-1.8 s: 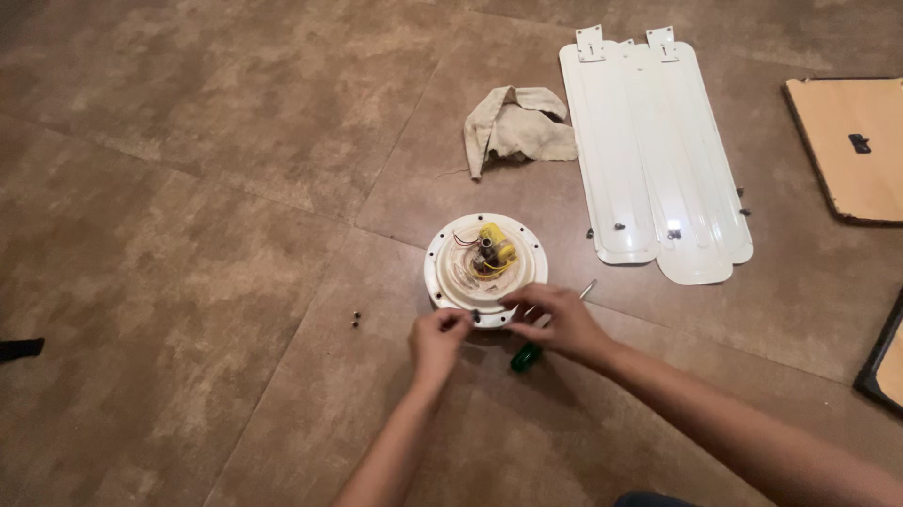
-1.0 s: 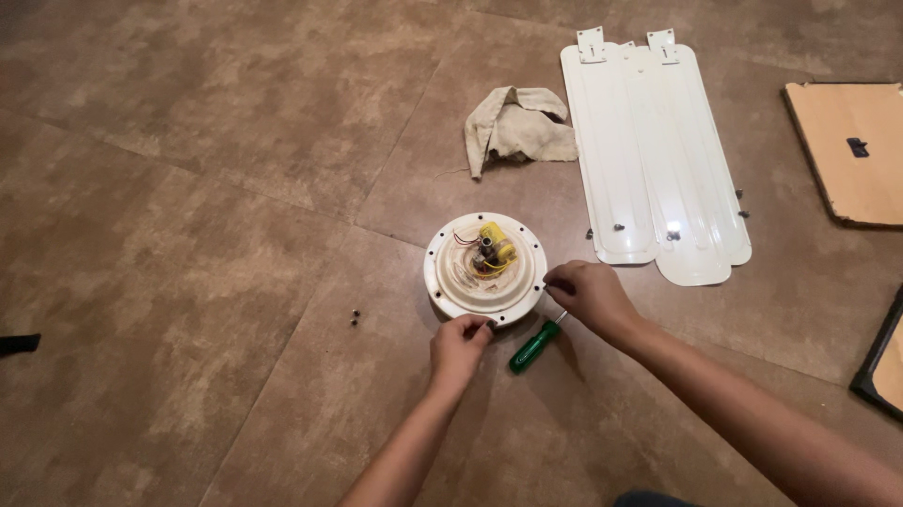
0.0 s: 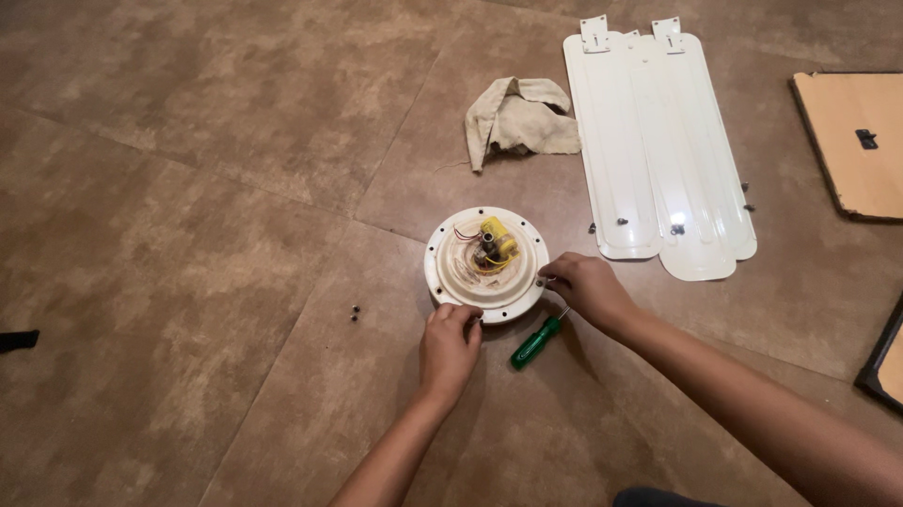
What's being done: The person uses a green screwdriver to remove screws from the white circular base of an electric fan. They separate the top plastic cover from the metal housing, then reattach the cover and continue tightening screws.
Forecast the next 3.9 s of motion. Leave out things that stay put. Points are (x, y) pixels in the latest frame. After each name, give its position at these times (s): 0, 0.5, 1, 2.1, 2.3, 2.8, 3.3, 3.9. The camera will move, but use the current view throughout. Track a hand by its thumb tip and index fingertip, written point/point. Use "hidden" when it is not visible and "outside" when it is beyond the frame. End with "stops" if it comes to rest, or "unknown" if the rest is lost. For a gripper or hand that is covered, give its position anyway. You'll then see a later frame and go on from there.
green-handled screwdriver: (546, 331) (546, 331) (546, 331) (559, 322) (584, 283) (589, 241) (582, 255) (575, 254)
left hand: (476, 324)/(477, 313) (384, 315)/(380, 300) (356, 319)/(337, 306) (506, 344)/(518, 284) (514, 317)/(520, 276) (512, 310)/(530, 278) stops
right hand: (547, 284)/(541, 275) (550, 282)/(543, 273) (548, 280)/(542, 271) (563, 330)/(552, 313) (578, 292)/(573, 271) (589, 246)/(600, 217) (576, 264)/(588, 235) (570, 256)/(572, 240)

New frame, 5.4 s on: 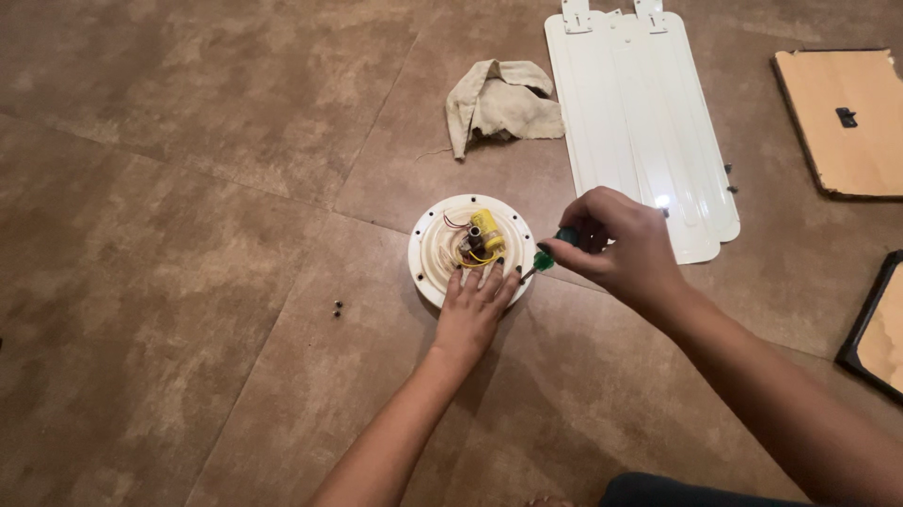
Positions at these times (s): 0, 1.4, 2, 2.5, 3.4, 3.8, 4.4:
right hand: (547, 242)/(568, 228) (559, 243)/(575, 229) (557, 244)/(574, 228) (557, 244)/(575, 224) (559, 235)/(551, 227) (554, 235)/(564, 220) (562, 236)/(556, 210)

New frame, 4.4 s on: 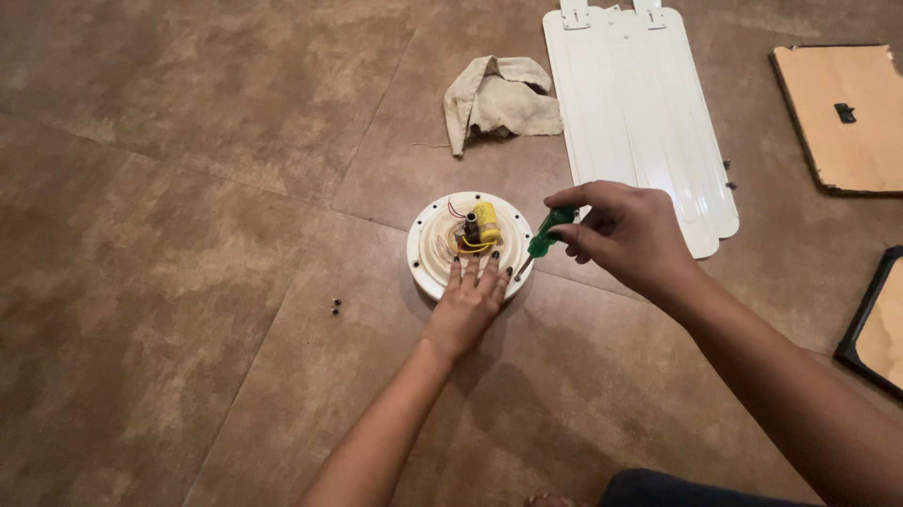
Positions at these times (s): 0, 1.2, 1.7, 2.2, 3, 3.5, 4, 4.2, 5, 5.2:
green-handled screwdriver: (543, 241) (530, 222) (584, 198) (543, 302) (537, 316) (542, 313) (536, 309) (534, 309) (546, 293) (544, 299)
white round fan motor cover with wires: (470, 246) (463, 240) (461, 239) (458, 227) (461, 237) stops
round metal fan motor housing: hidden hidden hidden (468, 266) hidden hidden (455, 286) (454, 287) hidden hidden
small metal screw: (516, 277) (506, 265) (504, 265) (500, 242) (501, 267) (504, 260) (501, 252) (497, 258) (482, 280) (471, 286)
left hand: (488, 298)/(500, 272) (477, 282)/(493, 254) (475, 290)/(493, 256) (459, 282)/(492, 235) (414, 256)/(405, 241) (417, 258)/(432, 261) (407, 255)/(424, 260) (408, 255)/(426, 261) (397, 251)/(425, 263) (398, 255)/(424, 262)
right hand: (560, 232)/(554, 206) (526, 207)/(548, 179) (605, 166)/(607, 154) (510, 239)/(499, 259) (509, 264)/(504, 272) (511, 252)/(505, 270) (507, 248)/(501, 260) (495, 258)/(497, 267) (519, 248)/(519, 251) (516, 260)/(513, 256)

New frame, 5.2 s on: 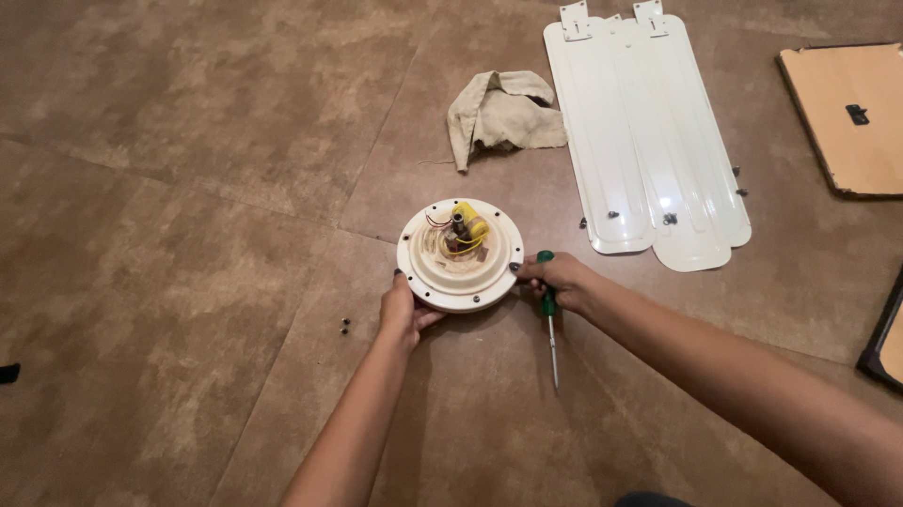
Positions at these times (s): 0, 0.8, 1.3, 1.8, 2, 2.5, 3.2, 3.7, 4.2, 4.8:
green-handled screwdriver: (549, 310) (541, 295) (537, 295) (530, 295) (532, 303) (561, 305) (524, 278) (520, 275) (564, 276) (574, 296)
white round fan motor cover with wires: (460, 252) (456, 242) (456, 239) (453, 234) (455, 241) (459, 248) stops
small metal screw: (476, 299) (465, 279) (469, 277) (461, 268) (465, 279) (478, 294) (494, 292) (504, 283) (522, 258) (529, 279)
left hand: (403, 270)/(429, 276) (397, 256)/(419, 269) (440, 268)/(442, 262) (430, 261)/(435, 260) (435, 269)/(436, 265) (415, 279)/(445, 282) (434, 293)/(445, 295) (448, 299)/(447, 294) (448, 300)/(446, 295) (464, 305)/(451, 287)
right hand: (519, 271)/(517, 268) (511, 245)/(510, 250) (509, 233)/(513, 242) (492, 255)/(494, 257) (492, 267)/(496, 266) (509, 275)/(515, 280) (503, 293)/(512, 276) (507, 281)/(513, 271) (524, 255)/(526, 249) (532, 280)/(531, 270)

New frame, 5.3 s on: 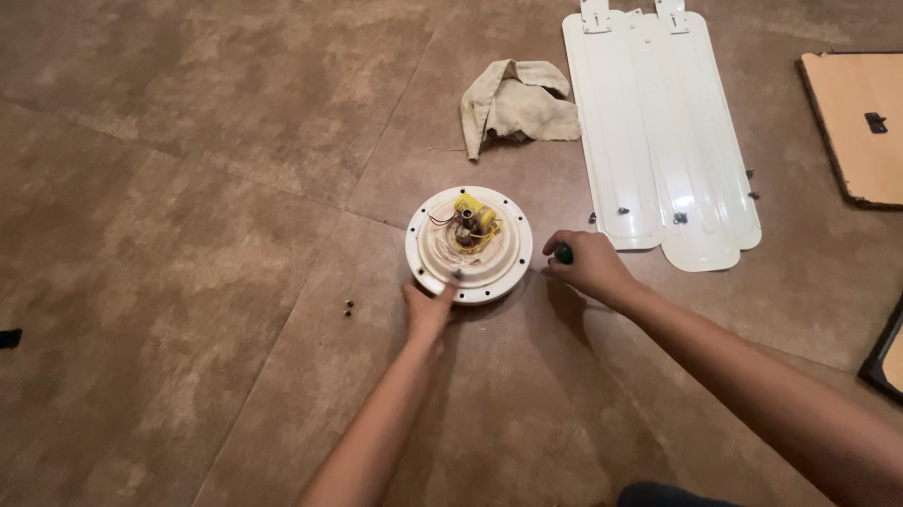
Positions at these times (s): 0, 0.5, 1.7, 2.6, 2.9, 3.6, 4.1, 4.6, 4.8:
green-handled screwdriver: (567, 256) (549, 267) (569, 302) stops
white round fan motor cover with wires: (468, 244) (469, 242) (467, 243) (452, 196) (451, 131) (475, 226) (467, 240) stops
left hand: (458, 278)/(420, 273) (477, 223)/(459, 210) (425, 265)/(397, 241) (458, 317)/(401, 256) (456, 310)/(402, 257) (457, 316)/(403, 259) (455, 316)/(403, 256) (462, 310)/(406, 254) (459, 301)/(408, 253)
right hand: (551, 265)/(549, 252) (542, 277)/(539, 264) (496, 251)/(493, 195) (470, 193)/(466, 170) (482, 107)/(475, 81) (482, 208)/(482, 193) (471, 227)/(472, 211) (476, 238)/(471, 220) (485, 237)/(474, 219)

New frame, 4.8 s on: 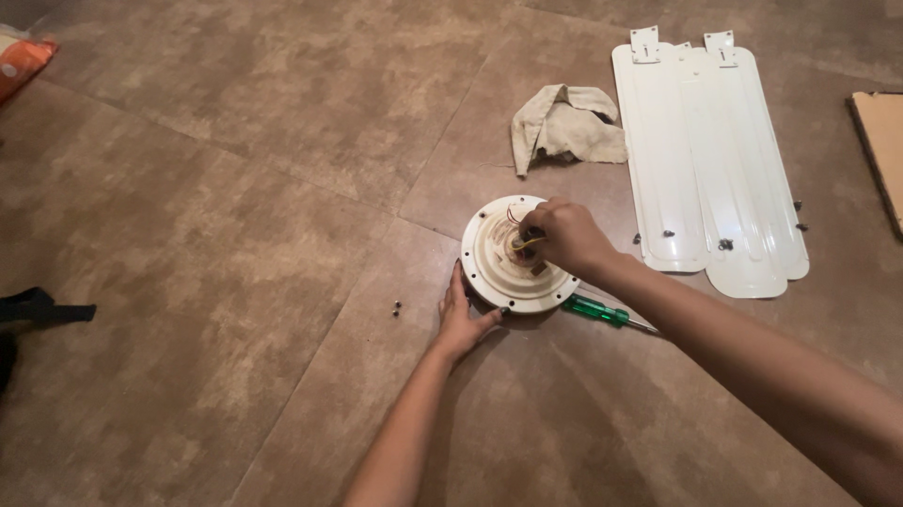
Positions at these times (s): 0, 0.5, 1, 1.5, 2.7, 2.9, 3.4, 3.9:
left hand: (500, 313)/(454, 263) (485, 285)/(452, 257) (467, 280)/(453, 252) (463, 271)/(455, 252) stops
right hand: (534, 251)/(526, 233) (529, 261)/(529, 213) (515, 293)/(549, 225) (514, 263)/(544, 213) (528, 281)/(553, 217) (539, 262)/(534, 203) (559, 229)/(535, 200) (505, 244)/(513, 221)

